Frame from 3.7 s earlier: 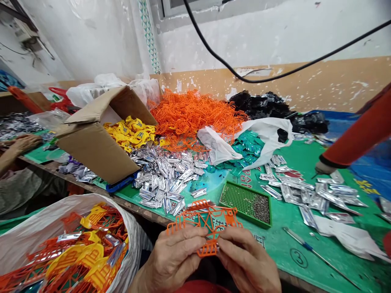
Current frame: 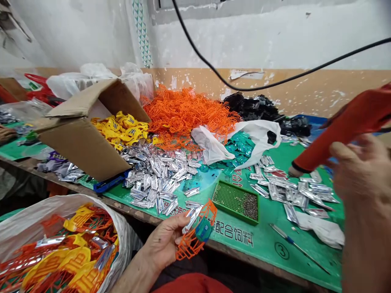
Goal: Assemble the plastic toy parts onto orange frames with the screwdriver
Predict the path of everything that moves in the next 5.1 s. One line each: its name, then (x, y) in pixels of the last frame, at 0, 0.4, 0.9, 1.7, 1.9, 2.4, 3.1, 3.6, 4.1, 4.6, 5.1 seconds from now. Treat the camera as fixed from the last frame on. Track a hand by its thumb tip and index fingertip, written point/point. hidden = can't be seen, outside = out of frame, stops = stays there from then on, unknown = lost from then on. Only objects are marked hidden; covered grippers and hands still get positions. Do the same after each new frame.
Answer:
orange plastic toy car frame: (197, 231) (203, 222) (205, 225) (204, 223) (205, 222) (206, 220) (205, 218) stops
orange electric screwdriver: (342, 130) (318, 117) (267, 150) (264, 152) (263, 153) (263, 154) (262, 152) (252, 152) (251, 152) (282, 141) (254, 150)
left hand: (193, 221)/(195, 217) (205, 220)/(206, 219) (203, 217)/(203, 214) (207, 216)/(208, 217) (207, 216)/(208, 218) (210, 218)/(211, 224) (210, 218)/(216, 220) (209, 217)/(214, 223) (211, 217)/(213, 224) (214, 218)/(217, 218) (211, 221)/(216, 223)
right hand: (317, 144)/(332, 139) (281, 138)/(285, 120) (242, 155)/(250, 142) (239, 159)/(246, 155) (238, 159)/(246, 152) (238, 159)/(245, 152) (236, 157)/(240, 158) (229, 157)/(232, 160) (227, 158)/(231, 159) (246, 151)/(255, 140) (231, 156)/(236, 151)

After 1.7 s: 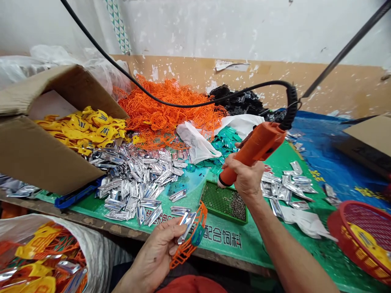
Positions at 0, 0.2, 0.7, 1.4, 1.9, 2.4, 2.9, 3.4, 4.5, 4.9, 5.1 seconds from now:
orange plastic toy car frame: (190, 234) (191, 233) (191, 232) (191, 229) (190, 228) stops
orange electric screwdriver: (252, 152) (252, 153) (251, 154) (250, 152) (240, 152) (238, 152) (273, 142) (242, 150) (235, 152) (243, 149) (253, 146)
left hand: (192, 227)/(194, 227) (193, 226)/(194, 227) (196, 229)/(198, 234) (196, 228)/(203, 229) (195, 228)/(201, 232) (197, 227)/(200, 234) (200, 228)/(205, 226) (198, 232)/(203, 232) stops
right hand: (227, 159)/(234, 154) (225, 159)/(233, 151) (225, 160)/(232, 151) (223, 157)/(227, 158) (216, 157)/(219, 160) (213, 158)/(218, 158) (233, 153)/(242, 139) (217, 156)/(223, 150) (212, 158)/(218, 156) (218, 155)/(222, 157) (224, 152)/(229, 150)

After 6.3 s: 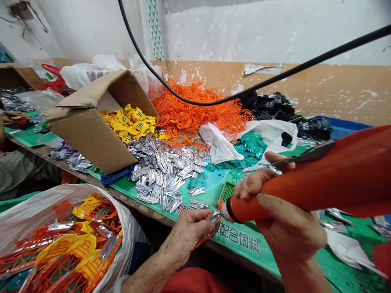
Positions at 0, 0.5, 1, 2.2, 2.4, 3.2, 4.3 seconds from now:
orange plastic toy car frame: (211, 224) (210, 225) (211, 228) (212, 220) (213, 221) (216, 224) (212, 237)
orange electric screwdriver: (312, 181) (309, 178) (308, 177) (270, 155) (268, 155) (266, 155) (313, 186)
left hand: (219, 227)/(220, 232) (223, 225)/(224, 230) (224, 228)/(224, 230) (216, 214)/(215, 216) (217, 216)/(216, 216) (218, 220)/(212, 224) (220, 223)/(218, 227)
right hand: (253, 193)/(270, 156) (244, 194)/(260, 158) (235, 197)/(240, 185) (244, 158)/(246, 160) (242, 159)/(245, 161) (242, 158)/(245, 159) (258, 208)/(272, 166)

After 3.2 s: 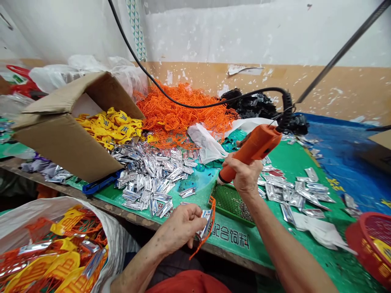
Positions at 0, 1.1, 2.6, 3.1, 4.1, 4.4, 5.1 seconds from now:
orange plastic toy car frame: (206, 225) (203, 239) (202, 242) (201, 241) (195, 231) (186, 227) (177, 207)
orange electric screwdriver: (250, 152) (274, 204) hidden hidden hidden hidden hidden
left hand: (207, 220)/(202, 225) (210, 224)/(208, 228) (211, 220)/(211, 232) (208, 221)/(203, 231) (199, 209)/(194, 212) unknown
right hand: (227, 157)/(231, 158) (237, 207)/(248, 165) (210, 231)/(225, 241) (209, 226)/(219, 203) unknown

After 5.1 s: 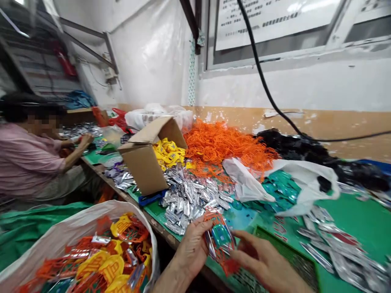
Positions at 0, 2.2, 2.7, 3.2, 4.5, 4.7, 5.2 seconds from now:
orange plastic toy car frame: (220, 240) hidden (226, 269) (229, 266) (230, 268) (229, 268) (237, 273)
yellow plastic toy hood: hidden hidden (256, 266) outside outside outside (252, 284)

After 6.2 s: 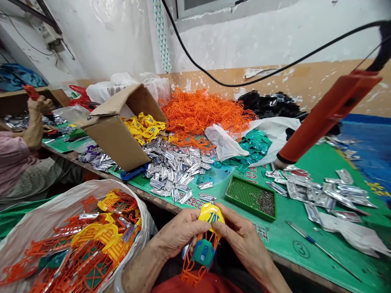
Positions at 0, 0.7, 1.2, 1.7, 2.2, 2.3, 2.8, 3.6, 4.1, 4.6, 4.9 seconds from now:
orange plastic toy car frame: (201, 252) (217, 249) (218, 242) (214, 238) (216, 237) (216, 237) (215, 234) (216, 239) (217, 239) (215, 241) (214, 243)
orange electric screwdriver: (324, 119) outside (303, 129) (271, 147) (266, 150) (266, 149) (264, 150) (302, 156) (301, 158) (299, 160) (293, 163)
yellow plastic toy hood: (211, 216) (222, 217) (220, 213) (218, 210) (218, 209) (218, 209) (216, 207) (216, 207) (217, 208) (217, 209) (216, 212)
left hand: (216, 225)/(215, 230) (225, 221)/(228, 225) (223, 216)/(226, 217) (221, 213)/(226, 219) (222, 212)/(225, 219) (222, 212)/(224, 219) (220, 209)/(223, 217) (220, 211)/(224, 214) (220, 210)/(224, 213) (221, 211)/(225, 216) (221, 214)/(224, 220)
right hand: (213, 220)/(210, 203) outside (274, 139)/(284, 129) (244, 148)/(252, 147) (240, 153)/(248, 152) (240, 153)/(247, 153) (238, 155)/(246, 149) (256, 163)/(266, 143) (250, 168)/(260, 143) (244, 172)/(255, 145) (236, 177)/(248, 151)

